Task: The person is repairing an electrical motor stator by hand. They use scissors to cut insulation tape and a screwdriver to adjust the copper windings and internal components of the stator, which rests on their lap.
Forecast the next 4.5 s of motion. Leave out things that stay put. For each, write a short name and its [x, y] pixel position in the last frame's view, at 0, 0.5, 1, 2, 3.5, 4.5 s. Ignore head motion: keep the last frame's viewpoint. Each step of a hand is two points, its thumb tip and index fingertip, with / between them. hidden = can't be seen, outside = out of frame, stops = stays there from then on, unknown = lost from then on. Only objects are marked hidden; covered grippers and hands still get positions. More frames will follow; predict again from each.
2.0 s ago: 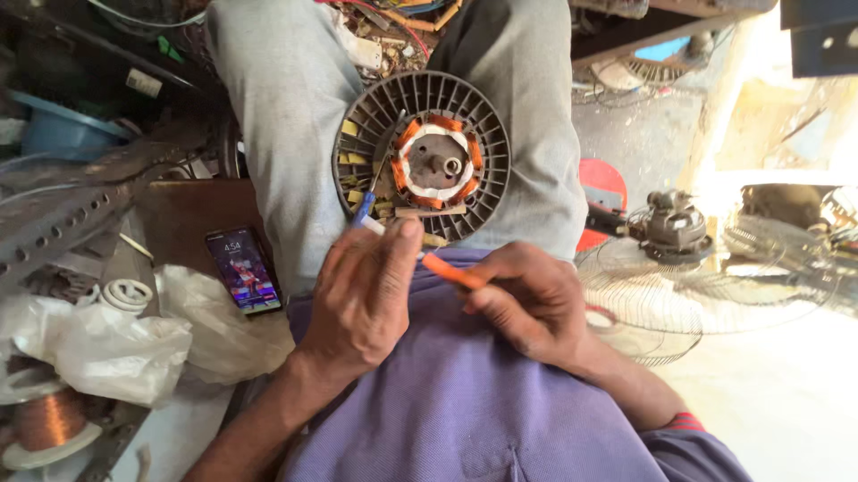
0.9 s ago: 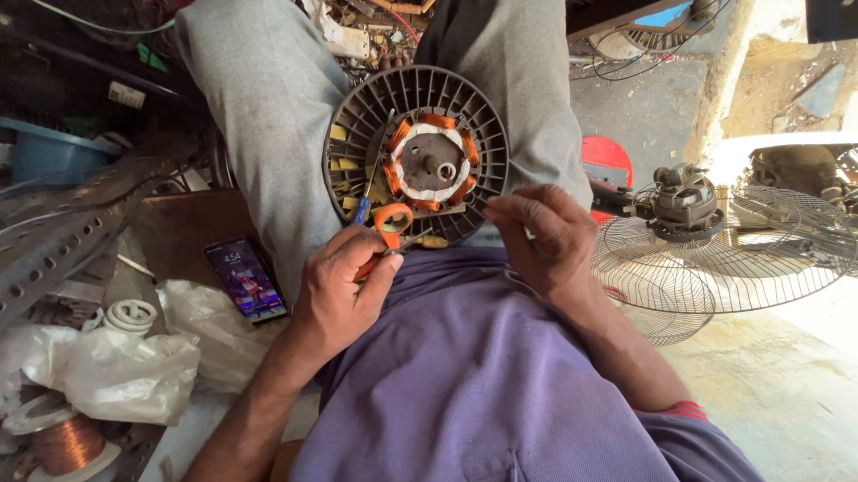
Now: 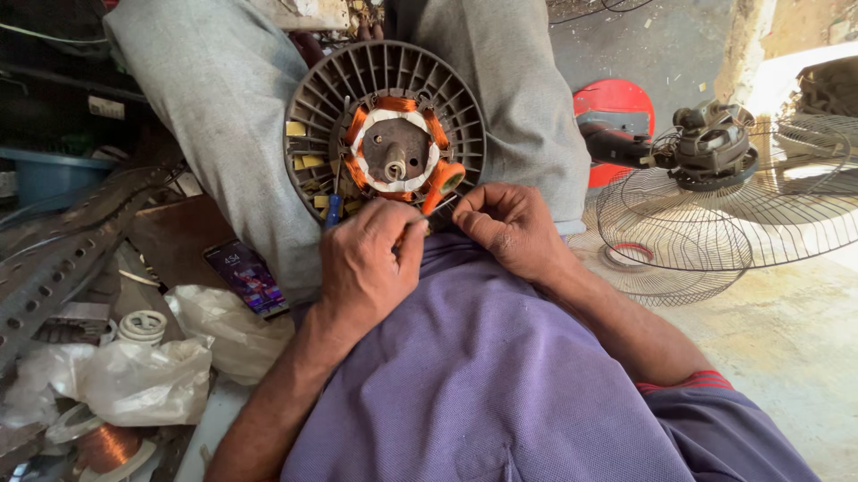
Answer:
orange-handled scissors: [430, 204] [433, 220] [417, 205] [425, 213] [421, 230] [416, 214]
left hand: [422, 222]/[414, 219] [424, 229]/[415, 230] [417, 222]/[404, 222] [419, 228]/[405, 230] [415, 243]/[401, 242] [405, 232]/[395, 237]

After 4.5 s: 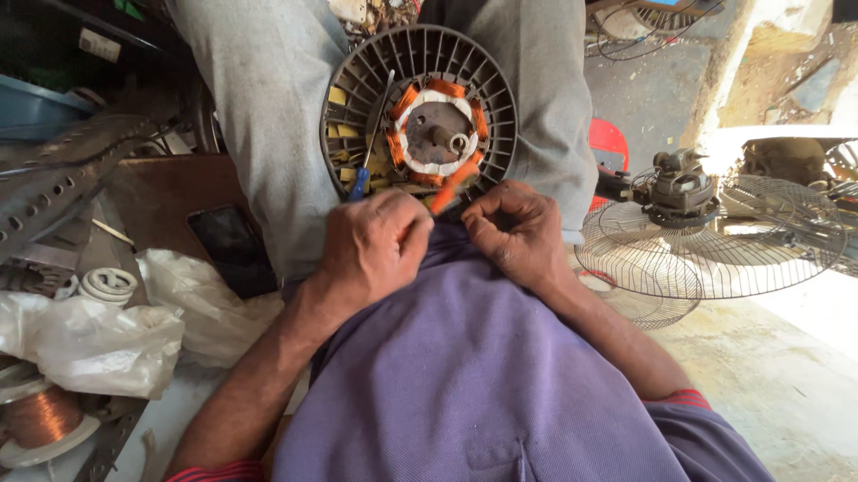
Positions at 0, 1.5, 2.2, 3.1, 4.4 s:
orange-handled scissors: [441, 201] [437, 198] [410, 204] [336, 182] [365, 178]
left hand: [426, 218]/[416, 221] [426, 217]/[415, 221] [404, 221]/[393, 222] [340, 198]/[330, 198] [370, 192]/[360, 190]
right hand: [473, 223]/[473, 222] [474, 227]/[473, 224] [477, 236]/[476, 229] [479, 154]/[496, 74] [487, 161]/[490, 149]

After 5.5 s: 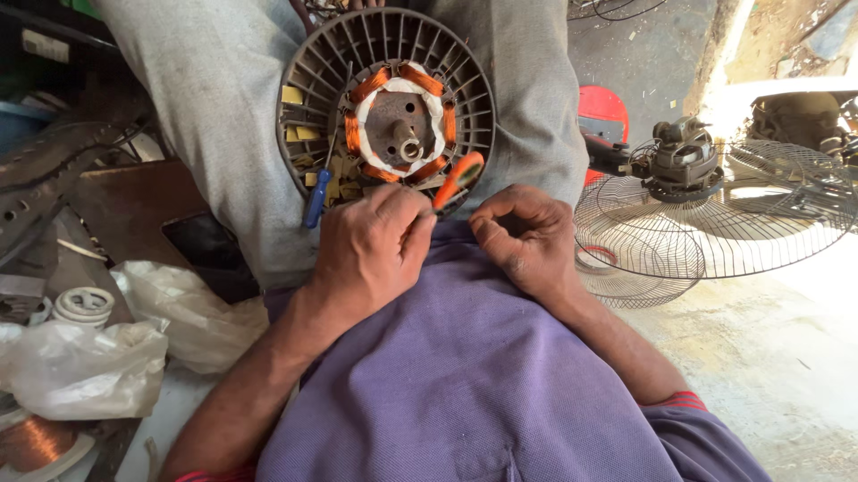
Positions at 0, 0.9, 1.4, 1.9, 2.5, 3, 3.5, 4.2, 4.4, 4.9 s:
orange-handled scissors: [445, 197] [389, 218] [394, 159] [396, 210] [377, 241] [354, 255] [354, 255] [354, 255] [334, 253] [343, 246]
copper-wound motor stator with shaft: [399, 126] [399, 126] [399, 126] [399, 126] [406, 115] [438, 161] [419, 109] [419, 92] stops
left hand: [434, 217]/[421, 215] [387, 233]/[377, 223] [447, 177]/[406, 150] [390, 217]/[383, 202] [376, 266]/[368, 234] [313, 201]/[314, 201] [301, 87]/[276, 88] [295, 73]/[276, 74] [285, 73]/[281, 72] [281, 82]/[289, 70]
right hand: [481, 224]/[481, 224] [476, 208]/[476, 208] [424, 210]/[427, 194] [431, 224]/[430, 213] [434, 196]/[452, 117] [493, 39]/[473, 55] [458, 30]/[472, 16] [453, 258]/[417, 235] [404, 253]/[376, 232] [423, 251]/[386, 226]

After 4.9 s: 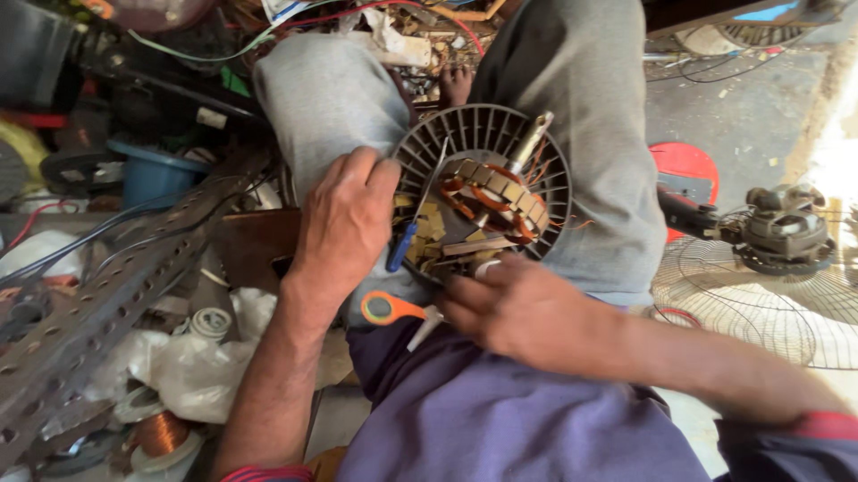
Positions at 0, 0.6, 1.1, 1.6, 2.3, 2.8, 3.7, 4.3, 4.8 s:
orange-handled scissors: [418, 313] [546, 401] [580, 312] [569, 313] [527, 309] [512, 306] [523, 299] hidden hidden
small yellow insulation paper piece: hidden hidden hidden hidden [436, 248] [430, 262] [460, 277] [533, 270] [537, 261]
left hand: [382, 185]/[390, 175] [392, 180]/[395, 180] [441, 223]/[440, 216] [422, 235]/[421, 226] [432, 243]/[430, 235] [422, 258]/[423, 244] [456, 280]/[447, 250] [532, 284]/[534, 263] [536, 260]/[532, 247]
right hand: [487, 330]/[456, 304] [558, 428]/[535, 414] [583, 368]/[542, 295] [587, 376]/[544, 265] [534, 348]/[506, 281] [518, 345]/[492, 279] [534, 331]/[510, 285] [544, 284]/[540, 258] [544, 272]/[545, 258]

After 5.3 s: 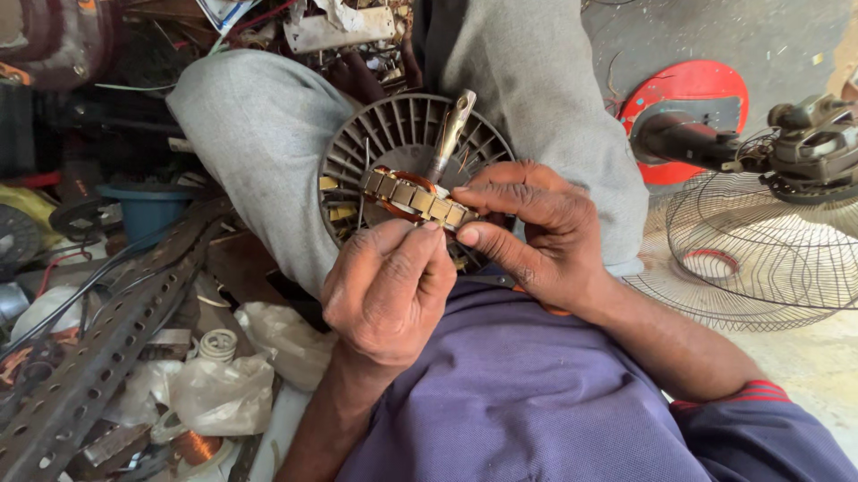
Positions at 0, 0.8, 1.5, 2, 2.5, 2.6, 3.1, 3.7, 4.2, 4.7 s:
orange-handled scissors: [526, 289] [526, 289] [526, 289] [526, 289] [526, 289] [526, 289] [493, 294] [540, 298] [530, 302] [475, 309]
copper-wound motor stator with shaft: [418, 198] [420, 197] [421, 194] [419, 195] [404, 173] [456, 143] [431, 203] stops
left hand: [431, 224]/[431, 220] [449, 242]/[450, 213] [451, 242]/[456, 219] [450, 241]/[451, 221] [461, 228]/[447, 243] [435, 229]/[424, 242] [367, 272]/[364, 260] [375, 252]/[368, 252] [376, 252]/[366, 253] [375, 272]/[374, 263]
right hand: [466, 236]/[463, 197] [474, 235]/[470, 197] [474, 234]/[473, 197] [472, 236]/[472, 200] [470, 237]/[467, 208] [469, 240]/[471, 209] [530, 328]/[493, 297] [558, 329]/[520, 289] [550, 333]/[510, 290] [498, 342]/[458, 299]

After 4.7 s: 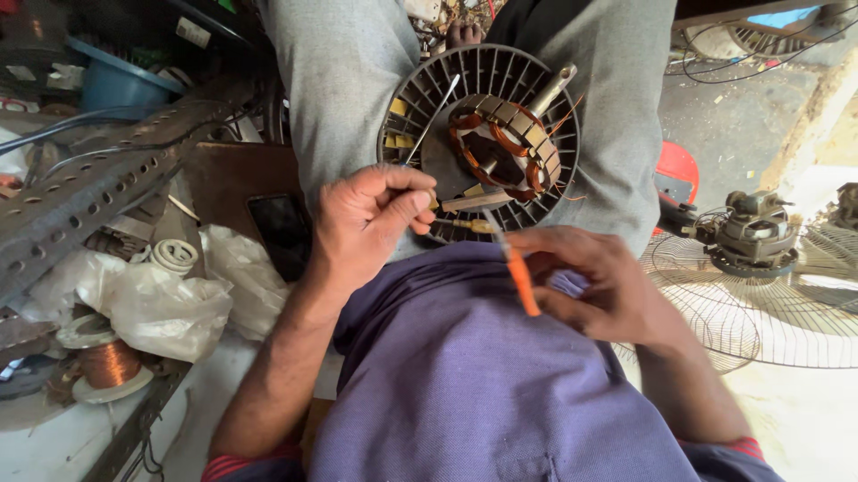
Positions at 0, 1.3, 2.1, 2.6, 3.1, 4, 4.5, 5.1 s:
orange-handled scissors: [515, 262] [473, 254] [520, 253] [566, 264] stops
small yellow insulation paper piece: [433, 199] [451, 200] [459, 223] [539, 221] [563, 203] [597, 133] [611, 140] [596, 133]
left hand: [427, 196]/[430, 186] [441, 201]/[410, 173] [454, 227]/[452, 210] [535, 234]/[545, 209] [566, 201]/[566, 184] [586, 136]/[596, 125] [601, 148]/[608, 128] [588, 141]/[593, 126]
right hand: [534, 297]/[512, 242] [469, 302]/[461, 230] [552, 276]/[527, 251] [548, 246]/[551, 223] [567, 215]/[571, 205] [572, 173]/[593, 123] [574, 175]/[597, 124] [576, 176]/[595, 130]

